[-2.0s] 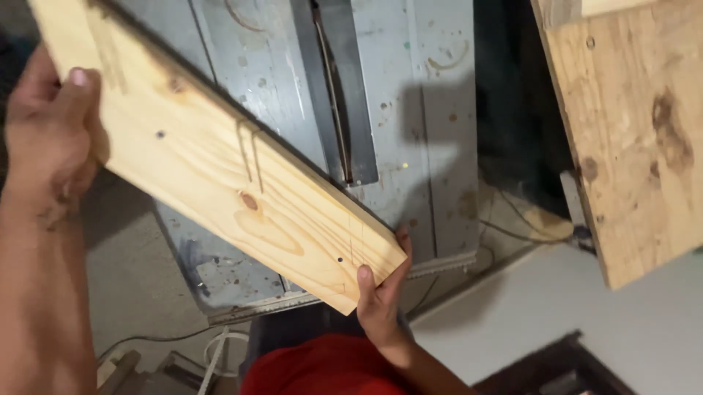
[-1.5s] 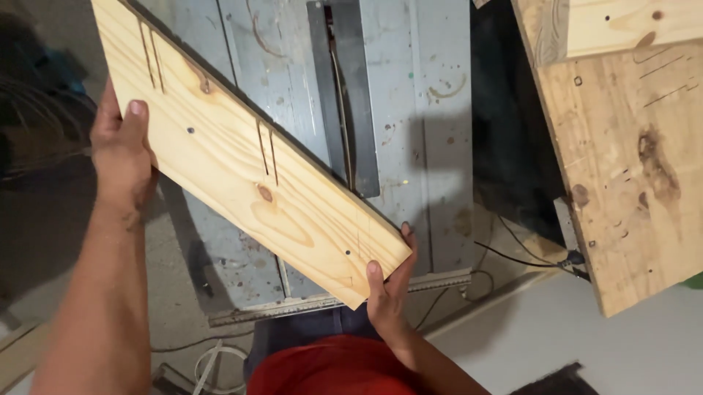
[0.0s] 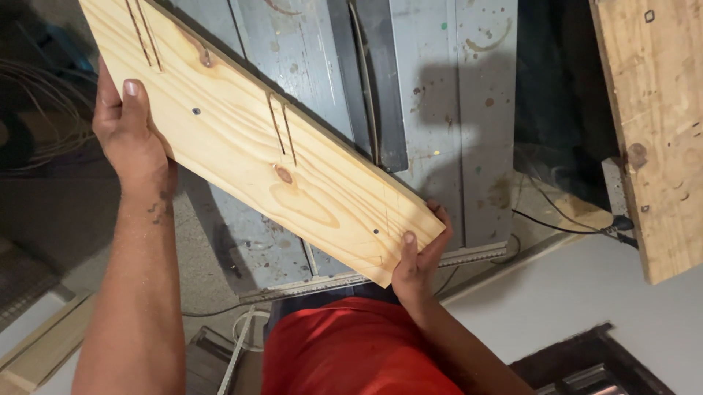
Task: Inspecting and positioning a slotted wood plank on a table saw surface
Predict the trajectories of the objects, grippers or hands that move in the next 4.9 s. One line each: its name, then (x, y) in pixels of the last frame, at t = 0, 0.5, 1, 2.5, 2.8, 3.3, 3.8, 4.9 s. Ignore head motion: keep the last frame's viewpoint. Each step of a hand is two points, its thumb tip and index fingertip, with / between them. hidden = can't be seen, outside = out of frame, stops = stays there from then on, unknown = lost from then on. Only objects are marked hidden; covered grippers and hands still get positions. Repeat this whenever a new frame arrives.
slotted pine plank: (247, 143) (246, 138) (243, 131) (236, 108) (234, 105) (235, 104) (231, 97) (228, 86)
left hand: (133, 87)/(113, 47) (130, 82)/(109, 47) (126, 72)/(106, 30) (111, 40)/(90, 1) (112, 41)/(89, 0) (110, 36)/outside (106, 31)/outside (117, 29)/outside
right hand: (411, 236)/(434, 210) (411, 232)/(434, 207) (410, 226)/(433, 200) (415, 209)/(431, 184) (414, 207)/(431, 183) (415, 205)/(431, 181) (415, 200)/(431, 178) (413, 189)/(429, 167)

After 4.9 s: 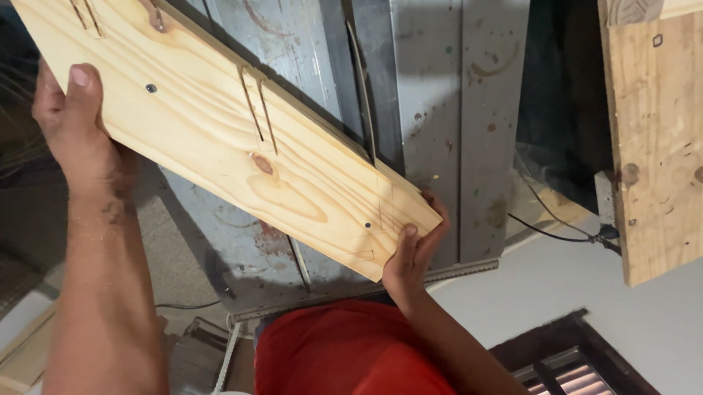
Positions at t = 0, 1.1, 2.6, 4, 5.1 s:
left hand: (87, 69)/(80, 24) (80, 69)/(80, 24) (70, 59)/(80, 24) (61, 52)/(73, 12) (77, 64)/(80, 26)

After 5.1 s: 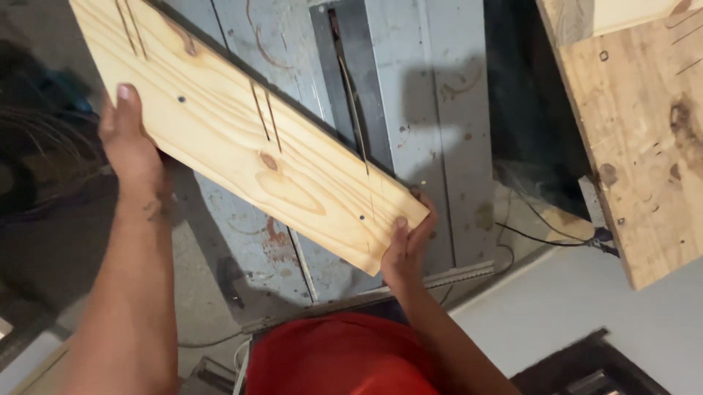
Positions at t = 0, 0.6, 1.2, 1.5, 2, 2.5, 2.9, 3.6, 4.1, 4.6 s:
slotted pine plank: (233, 131) (249, 201) (236, 184) (237, 180) (236, 179) (233, 177) (233, 171) (230, 160) (226, 153) (226, 149)
left hand: (124, 89)/(126, 63) (149, 175)/(150, 141) (132, 151)/(133, 119) (133, 148)/(134, 115) (135, 148)/(136, 113) (130, 146)/(131, 113) (127, 137)/(129, 104) (123, 125)/(121, 93) (118, 116)/(120, 85) (117, 111)/(120, 81)
right hand: (403, 219)/(416, 194) (410, 266)/(422, 239) (402, 257)/(415, 229) (401, 256)/(414, 228) (401, 258)/(413, 233) (400, 252)/(414, 227) (400, 248)/(412, 224) (399, 240)/(412, 217) (398, 234)/(412, 211) (396, 230)/(412, 206)

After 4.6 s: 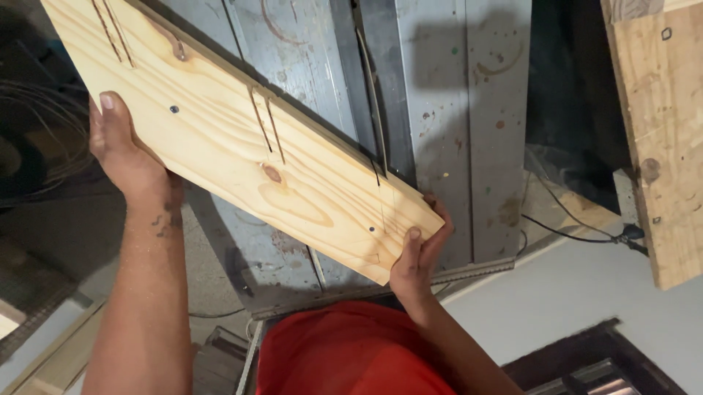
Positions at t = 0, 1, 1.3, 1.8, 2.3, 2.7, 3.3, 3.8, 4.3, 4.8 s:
slotted pine plank: (232, 140) (229, 132) (228, 130) (228, 128) (227, 128) (226, 123) (224, 119) stops
left hand: (108, 98)/(111, 60) (101, 86)/(113, 57) (103, 86)/(114, 57) (100, 82)/(114, 55) (97, 82)/(111, 57) (95, 77)/(113, 57) (94, 72)/(111, 53) stops
right hand: (416, 229)/(433, 201) (416, 222)/(433, 196) (417, 222)/(433, 196) (416, 219)/(432, 192) (417, 218)/(432, 189) (418, 214)/(432, 186) stops

